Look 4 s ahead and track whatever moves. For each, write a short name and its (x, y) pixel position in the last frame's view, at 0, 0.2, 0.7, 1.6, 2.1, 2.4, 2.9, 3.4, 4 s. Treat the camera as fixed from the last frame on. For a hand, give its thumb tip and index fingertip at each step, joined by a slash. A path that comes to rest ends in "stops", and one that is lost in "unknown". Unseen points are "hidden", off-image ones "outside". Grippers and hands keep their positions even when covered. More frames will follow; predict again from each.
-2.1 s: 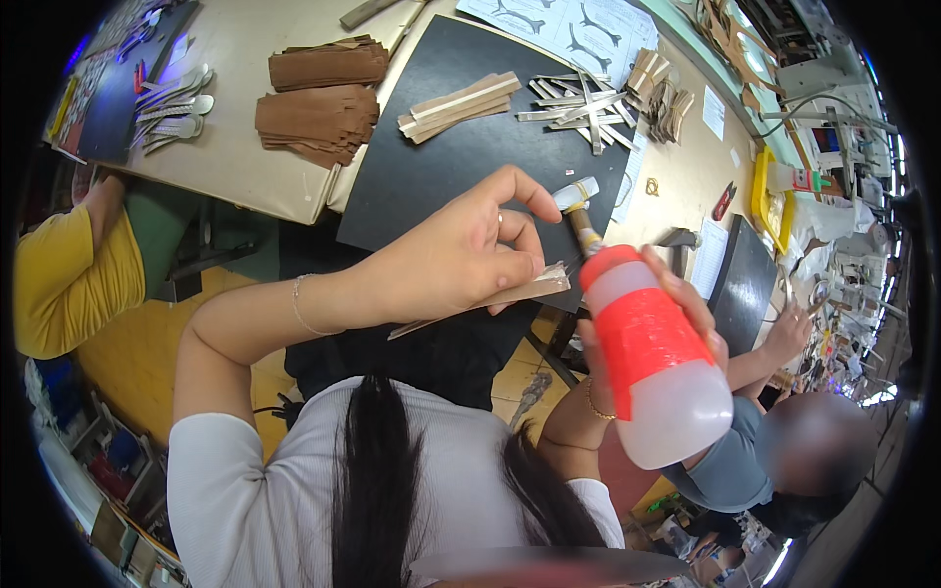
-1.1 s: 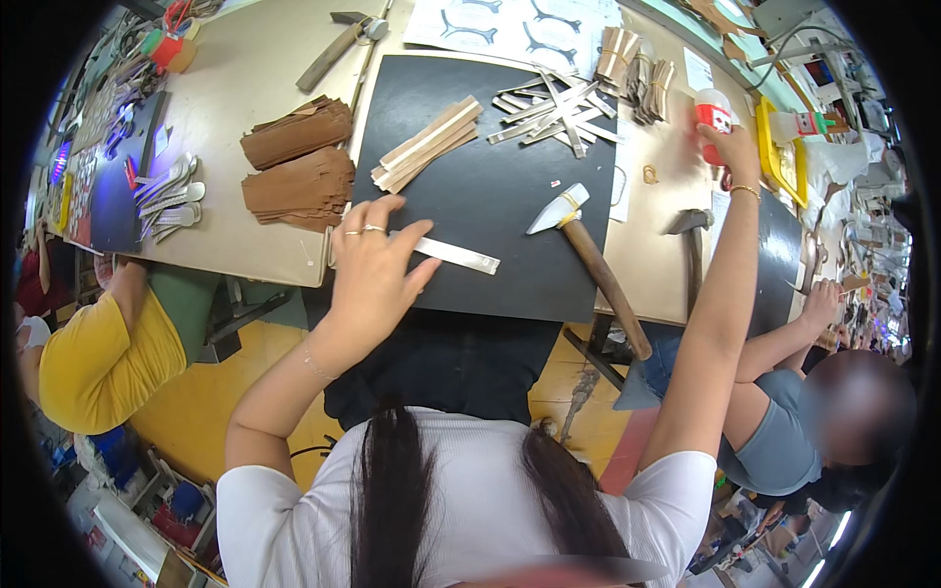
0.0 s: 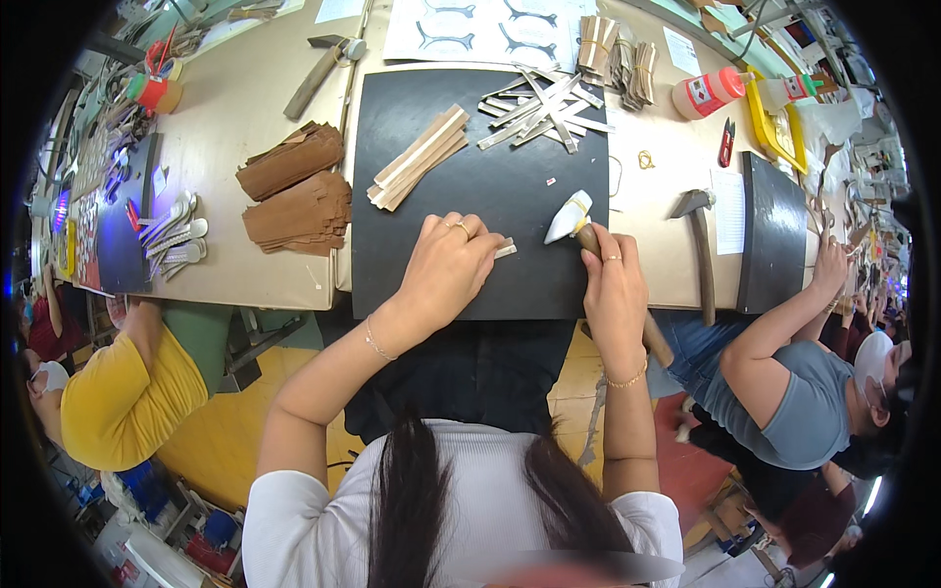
hammer with white-taped head: (582, 232) (550, 263) (542, 267) (557, 240) (552, 246) (542, 248) (519, 255) (515, 262) (507, 267)
narrow beige leather strip: (501, 248) (505, 247) (511, 246) (524, 236) (516, 240) (518, 240) (503, 247) (496, 251) (489, 256)
left hand: (491, 253)/(498, 243) (491, 254)/(502, 241) (493, 262)/(503, 250) (506, 255)/(517, 237) (497, 257)/(502, 249) (496, 258)/(506, 246) (486, 262)/(496, 254) (474, 267)/(483, 256) (460, 276)/(478, 262)
right hand: (583, 253)/(597, 222) (557, 291)/(560, 248) (553, 291)/(553, 251) (566, 272)/(565, 228) (560, 271)/(563, 225) (554, 275)/(552, 229) (543, 281)/(536, 232) (540, 288)/(527, 242) (534, 291)/(520, 245)

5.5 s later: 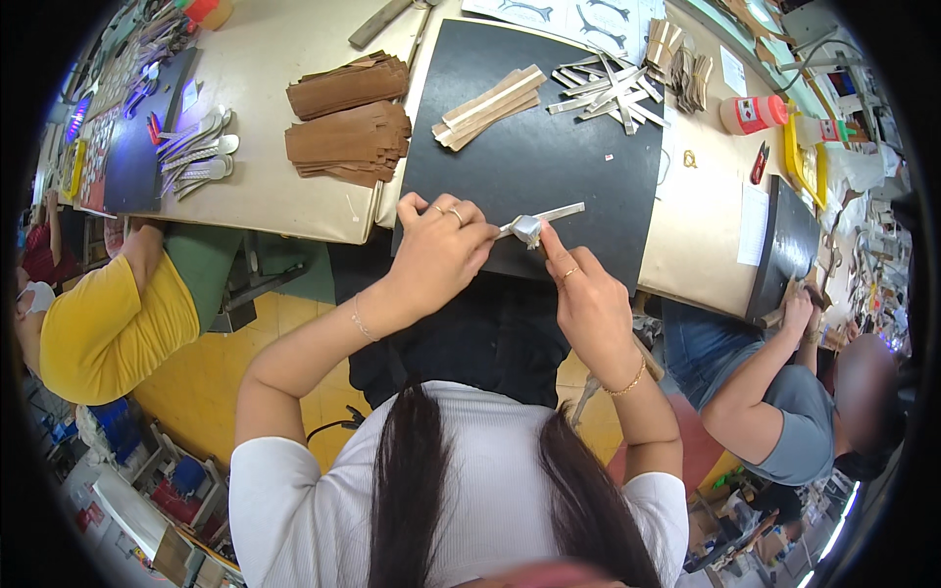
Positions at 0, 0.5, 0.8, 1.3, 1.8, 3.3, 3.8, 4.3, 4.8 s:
hammer with white-taped head: (532, 237) (523, 238) (522, 238) (522, 237) (516, 237) (597, 226) (593, 225) stops
narrow beige leather strip: (547, 218) (541, 221) (541, 220) (544, 219) (539, 221) (482, 30) stops
left hand: (484, 247)/(491, 238) (480, 259)/(485, 235) (475, 266)/(485, 236) (477, 268)/(487, 241) (486, 253)/(483, 232) (493, 109)/(482, 86) (492, 108)/(488, 103) (499, 117)/(487, 109) (504, 129)/(489, 127)
right hand: (555, 272)/(537, 220) (550, 272)/(530, 221) (546, 272)/(531, 221) (541, 272)/(526, 218) (543, 274)/(522, 220) (601, 250)/(607, 218) (599, 249)/(606, 217) (588, 254)/(597, 221) (592, 251)/(598, 220)

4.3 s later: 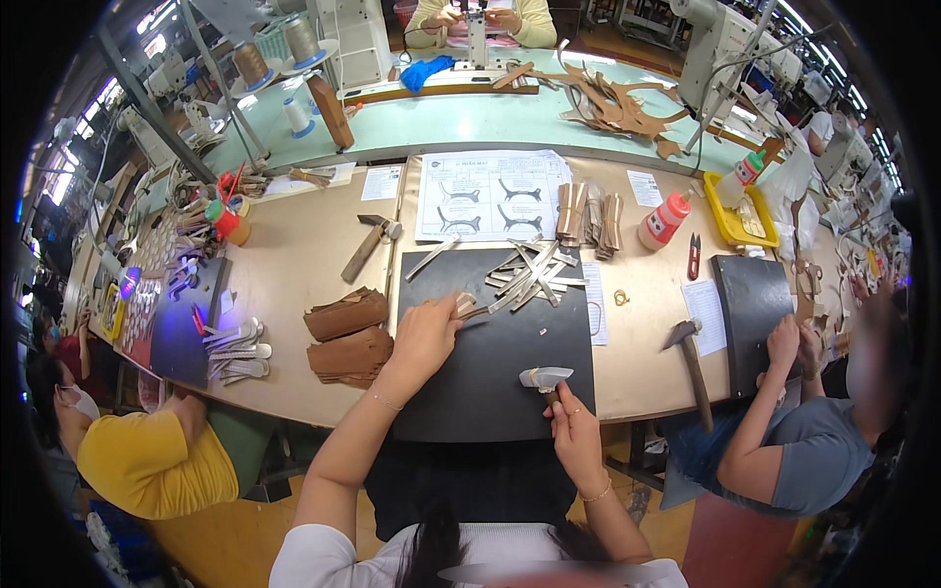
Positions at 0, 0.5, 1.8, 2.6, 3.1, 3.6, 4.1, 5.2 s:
hammer with white-taped head: (547, 385) (546, 384) (547, 364) (551, 364) (572, 356) (552, 375) (551, 371) (536, 374)
narrow beige leather strip: hidden (463, 305) (505, 398) (493, 409) (518, 383) (520, 376) (528, 373) (522, 379)
left hand: (459, 322)/(448, 318) (459, 333)/(449, 333) (493, 406)/(497, 379) (439, 411)/(441, 382) (510, 384)/(513, 373) (512, 377)/(522, 365) (508, 386)/(526, 370) (507, 390)/(517, 379)
right hand: (555, 409)/(556, 380) (555, 406)/(555, 379) (518, 380)/(541, 363) (519, 380)/(539, 366) (561, 371)/(567, 361) (557, 390)/(560, 366) (557, 387)/(558, 359) (544, 387)/(544, 357)

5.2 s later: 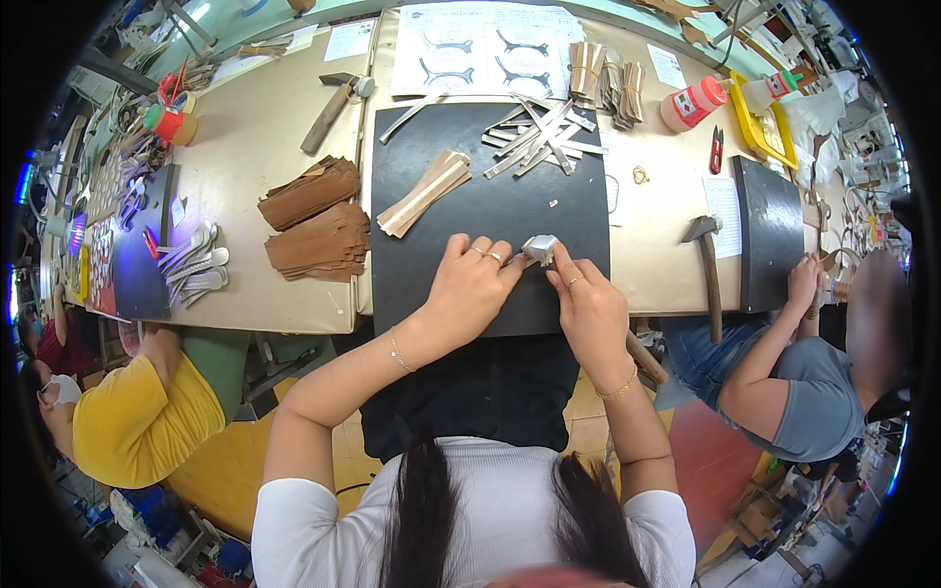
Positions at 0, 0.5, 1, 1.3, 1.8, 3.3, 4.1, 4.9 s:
hammer with white-taped head: (544, 256) (540, 264) (537, 265) (536, 269) (531, 272) (496, 292) (481, 295) (501, 284)
narrow beige leather strip: (525, 260) (514, 269) (514, 267) (510, 270) (505, 272) (512, 273) (506, 276) (503, 277)
left hand: (507, 273)/(519, 260) (502, 278)/(511, 263) (494, 283)/(506, 268) (490, 287)/(501, 272) (481, 292)/(491, 278) (466, 308)/(470, 298) (463, 315)/(456, 310) (454, 305)/(463, 295)
right hand: (553, 272)/(555, 236) (548, 281)/(547, 246) (547, 283)/(543, 245) (544, 288)/(539, 251) (538, 291)/(533, 253) (512, 308)/(501, 270) (495, 317)/(480, 278) (512, 303)/(504, 262)

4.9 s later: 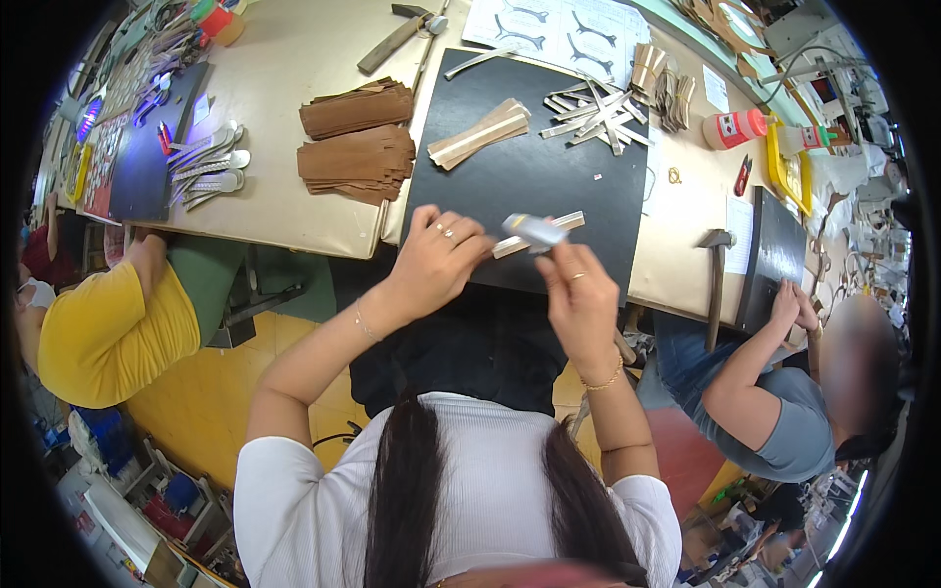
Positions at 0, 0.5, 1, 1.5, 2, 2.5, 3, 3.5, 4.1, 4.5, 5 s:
hammer with white-taped head: (538, 238) (598, 263) (587, 239) (590, 239) (583, 229) (580, 227) (605, 215) (581, 226) (595, 212) (582, 218) (579, 222)
narrow beige leather strip: (535, 235) (544, 227) (552, 226) (560, 227) (562, 225) (550, 234) (566, 222) (554, 226) (562, 220) (561, 218) (553, 220)
left hand: (480, 253)/(493, 244) (532, 241)/(533, 223) (543, 234)/(550, 220) (546, 236)/(556, 229) (546, 243)/(555, 228) (537, 240)/(544, 235) (554, 230)/(557, 226) (546, 234)/(547, 229) (545, 230)/(545, 226) (550, 227)/(554, 222) (540, 230)/(547, 223)
right hand: (543, 260)/(548, 216) (595, 278)/(606, 258) (587, 257)/(596, 229) (591, 259)/(600, 228) (588, 246)/(597, 211) (585, 247)/(592, 213) (597, 240)/(607, 207) (588, 244)/(596, 209) stops

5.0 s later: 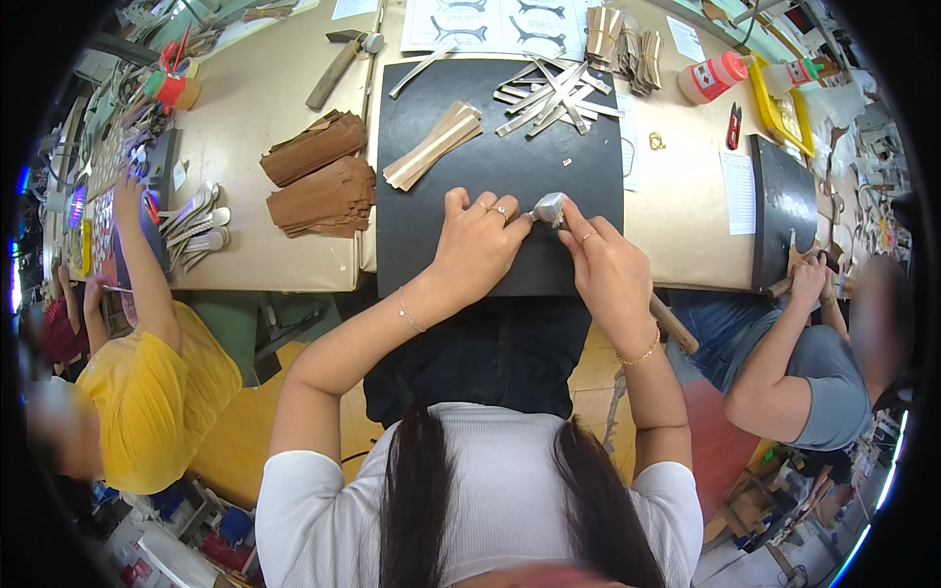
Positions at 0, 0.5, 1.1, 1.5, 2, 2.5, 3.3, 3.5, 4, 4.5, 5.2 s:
hammer with white-taped head: (554, 215) (559, 208) (547, 220) (550, 212) (532, 225) (536, 218) (512, 230) (526, 224) (508, 235) stops
narrow beige leather strip: (531, 216) (532, 217) (522, 223) (526, 220) (513, 225) (515, 226) (533, 219) (515, 228) (532, 225) stops
left hand: (519, 229)/(525, 220) (514, 232)/(516, 226) (507, 235)/(508, 230) (509, 233)/(510, 230) (503, 237)/(504, 234) (495, 241)/(498, 235) (483, 248)/(487, 239) (480, 249)/(487, 240) (475, 252)/(479, 248) (483, 245)/(482, 240) (475, 259)/(480, 244)
right hand: (564, 233)/(563, 193) (558, 233)/(558, 192) (556, 238)/(553, 198) (551, 238)/(548, 195) (546, 242)/(539, 200) (548, 241)/(540, 200) (531, 251)/(520, 208) (531, 252)/(521, 207) (523, 257)/(510, 216) (532, 248)/(521, 208) (529, 252)/(519, 213)

